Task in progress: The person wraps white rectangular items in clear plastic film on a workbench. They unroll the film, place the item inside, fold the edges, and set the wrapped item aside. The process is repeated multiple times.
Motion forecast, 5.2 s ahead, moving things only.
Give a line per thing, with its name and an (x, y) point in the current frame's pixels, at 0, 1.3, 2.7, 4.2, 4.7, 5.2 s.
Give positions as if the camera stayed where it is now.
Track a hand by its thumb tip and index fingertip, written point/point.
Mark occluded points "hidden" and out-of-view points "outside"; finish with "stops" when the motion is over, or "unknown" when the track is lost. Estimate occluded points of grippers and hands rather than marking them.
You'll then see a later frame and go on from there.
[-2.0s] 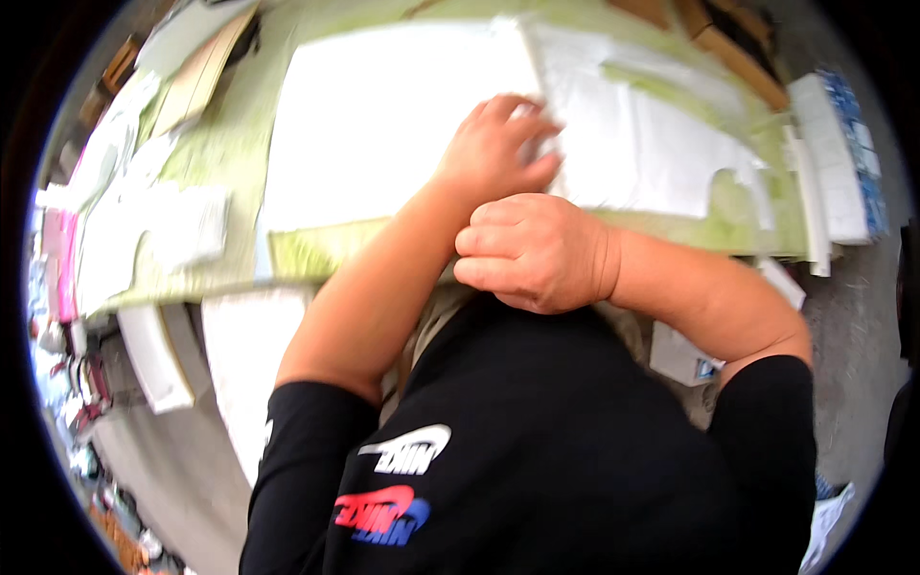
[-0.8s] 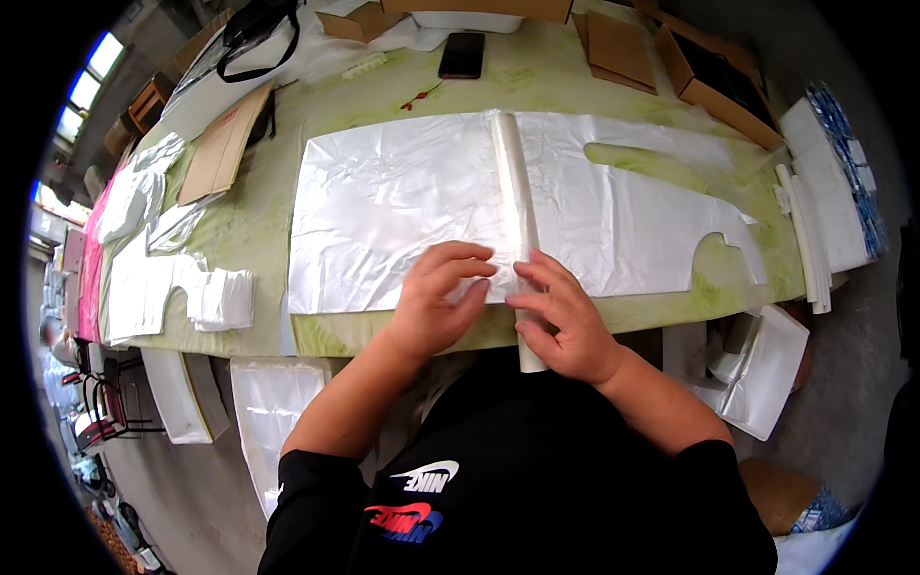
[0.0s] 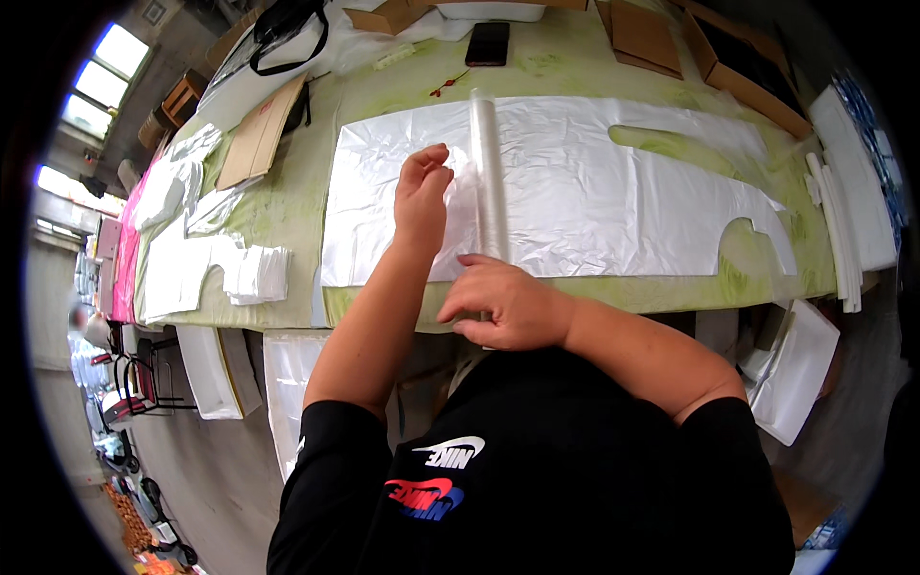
white foam tube: (490, 204) (354, 224) (334, 215) (574, 224) (590, 243) (616, 256)
thin translucent plastic apron: (463, 198) (351, 212) (335, 192) (567, 185) (575, 198) (590, 221)
left hand: (448, 172)/(448, 152) (384, 254)/(334, 209) (354, 236)/(323, 196) (586, 245)/(576, 185) (638, 194)/(642, 181) (564, 153)/(572, 134)
right hand: (463, 329)/(448, 322) (530, 338)/(518, 335) (528, 336)/(517, 330) (568, 325)/(586, 241) (606, 342)/(603, 266) (634, 360)/(628, 286)

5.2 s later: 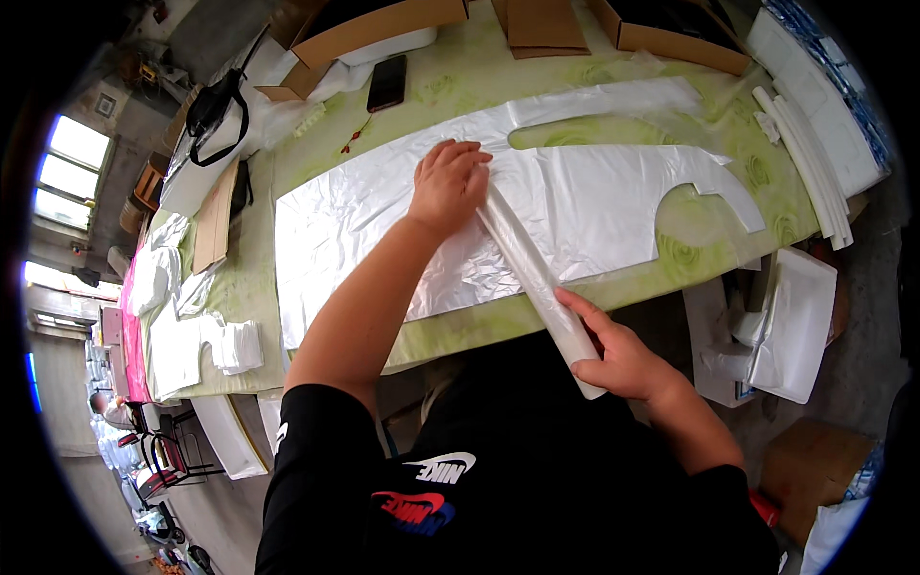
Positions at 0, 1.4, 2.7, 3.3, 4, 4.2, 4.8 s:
white foam tube: (529, 270) (612, 357) (564, 180) (594, 183) stops
thin translucent plastic apron: (506, 237) (521, 238) (513, 244) (517, 253) (518, 248) (517, 243) (519, 211)
left hand: (474, 172)/(478, 151) (456, 163)/(445, 161) (499, 340)/(544, 312) (506, 343)/(529, 284) (514, 336)/(521, 260) (514, 336)/(517, 256) (511, 274)/(485, 206)
right hand: (577, 369)/(558, 293) (671, 479)/(663, 431) (634, 255)/(641, 211) (574, 321)/(546, 283) (553, 316)/(529, 304) (545, 297)/(526, 289) (529, 239)/(537, 242)

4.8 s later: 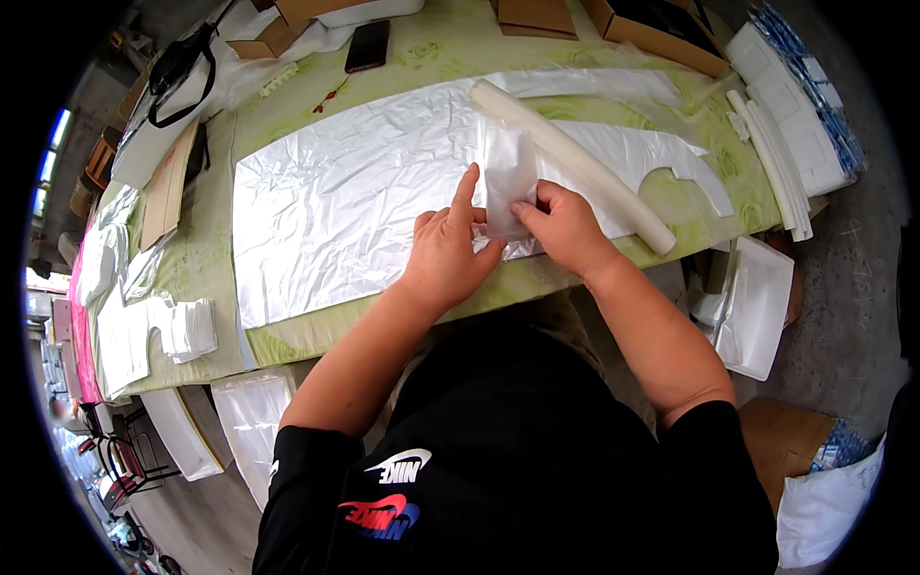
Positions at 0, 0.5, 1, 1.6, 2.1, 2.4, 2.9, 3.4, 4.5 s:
thin translucent plastic apron: (505, 180) (500, 190) (502, 194) (520, 264) (530, 243) (525, 233) (527, 234) (515, 245) (428, 301)
left hand: (493, 243)/(471, 172) (489, 250)/(480, 192) (519, 263)/(504, 188) (482, 307)/(521, 267) (492, 257)/(496, 233) (494, 250)/(490, 217) (526, 277)/(529, 220) (481, 344)/(477, 309) (404, 321)/(397, 317)
right hand: (513, 209)/(518, 213) (512, 214)/(527, 222) (509, 213)/(516, 203) (562, 304)/(547, 268) (540, 268)/(547, 259) (538, 250)/(554, 254) (539, 247)/(545, 207) (533, 268)/(533, 227) (429, 292)/(426, 273)

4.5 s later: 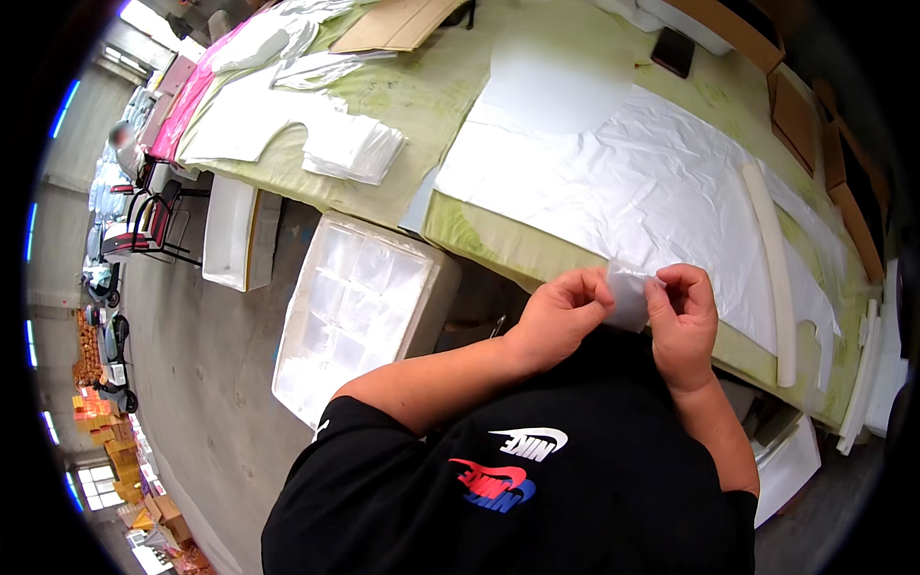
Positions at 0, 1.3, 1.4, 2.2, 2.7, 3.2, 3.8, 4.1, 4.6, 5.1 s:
white foam tube: (776, 270) (776, 270) (776, 270) (744, 241) (737, 260) stops
thin translucent plastic apron: (628, 295) (328, 117) (345, 136) stops
thin translucent plastic apron: hidden hidden hidden (743, 234) (758, 261) (748, 295) (767, 297) (780, 285) (790, 283) (804, 271)
left hand: (604, 296)/(604, 289) (304, 130)/(299, 109) (298, 128)/(291, 109) (744, 295)/(768, 284) (752, 332)/(758, 309) (760, 309)/(754, 300) (762, 294)/(753, 285) (766, 308)/(760, 288) (810, 267)/(803, 256) (819, 270)/(814, 244)
right hand: (647, 291)/(657, 274) (654, 301)/(661, 288) (666, 298)/(674, 285) (708, 333)/(745, 303) (705, 369)/(731, 343) (748, 379)/(770, 365) (753, 336)/(761, 322) (800, 311)/(826, 294) stops

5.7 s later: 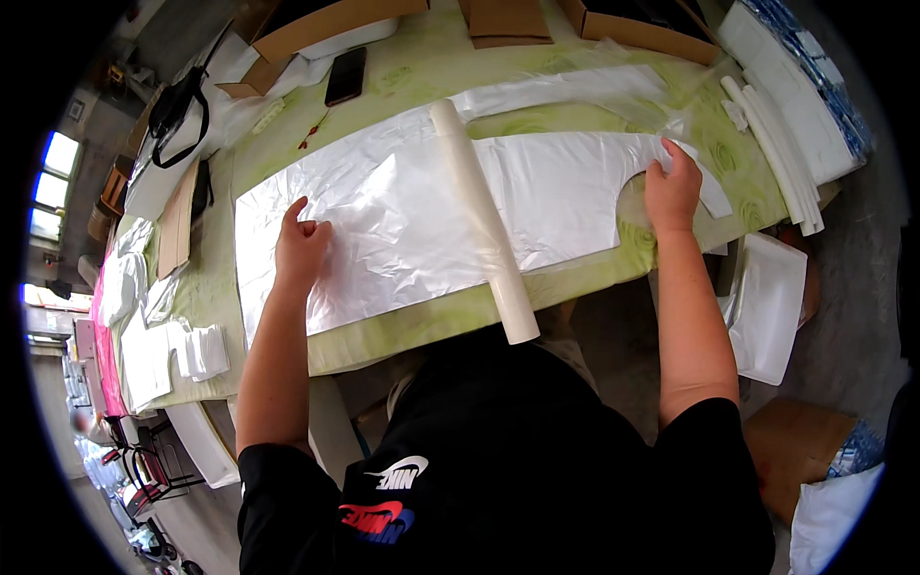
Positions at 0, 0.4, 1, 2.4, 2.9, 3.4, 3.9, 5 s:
white foam tube: (486, 218) (486, 218) (460, 223) (405, 233) (406, 238) (385, 246) (381, 246) (358, 250)
thin translucent plastic apron: (482, 194) (489, 188) (459, 191) (401, 198) (401, 188) (373, 218) (365, 221) (348, 230)
left hand: (326, 224)/(304, 200) (427, 226)/(422, 180) (449, 235)/(447, 177) (424, 272)/(422, 235) (429, 268)/(425, 232) (402, 287)/(384, 246) (366, 304)/(348, 269) (327, 195)/(325, 169)
right hand: (655, 161)/(664, 141) (660, 159)/(664, 142) (486, 320)/(469, 299) (658, 79)/(674, 50) (408, 151)/(397, 97) (415, 316)/(400, 285) (408, 316)/(392, 286) (368, 326)/(362, 310)

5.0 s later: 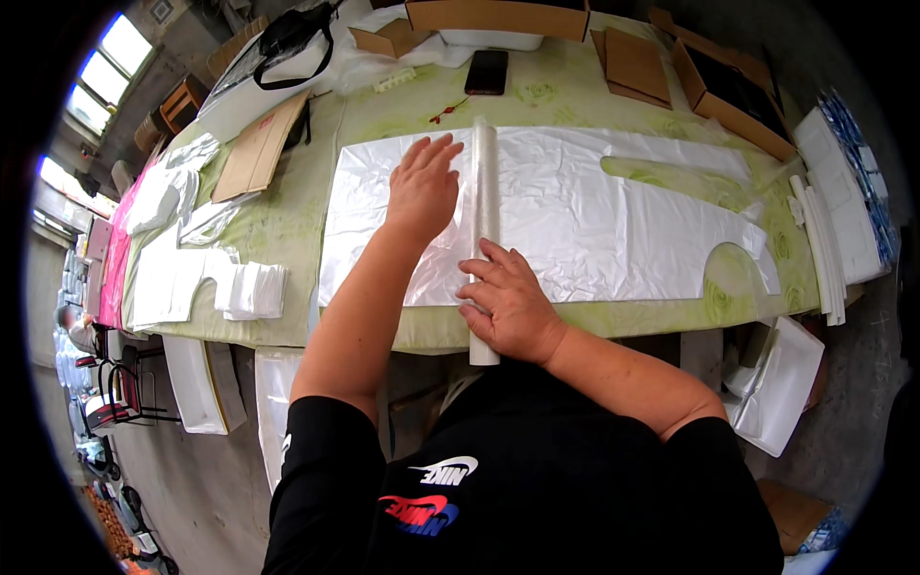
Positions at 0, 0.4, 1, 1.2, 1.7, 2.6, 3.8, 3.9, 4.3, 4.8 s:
white foam tube: (484, 237) (478, 236) (391, 235) (360, 228) (311, 234) (540, 255) (598, 288) (596, 292) (607, 308) (643, 424)
thin translucent plastic apron: (467, 216) (464, 218) (388, 214) (362, 206) (316, 210) (529, 213) (579, 255) (576, 258) (580, 254) (564, 243)
left hand: (454, 175)/(458, 150) (472, 205)/(478, 171) (395, 269)/(387, 223) (365, 253)/(346, 210) (328, 241)/(294, 218) (582, 237)/(574, 193) (545, 163)/(528, 171) (544, 162)/(525, 170) (539, 158)/(524, 164) (540, 170)/(523, 158)
right hand: (467, 314)/(465, 297) (455, 313)/(450, 298) (500, 360)/(492, 351) (507, 354)/(501, 344) (509, 347)/(502, 335) (544, 342)/(543, 281) (621, 371)/(621, 302) (621, 372)/(622, 303) (634, 399)/(636, 328) (668, 505)/(668, 468)

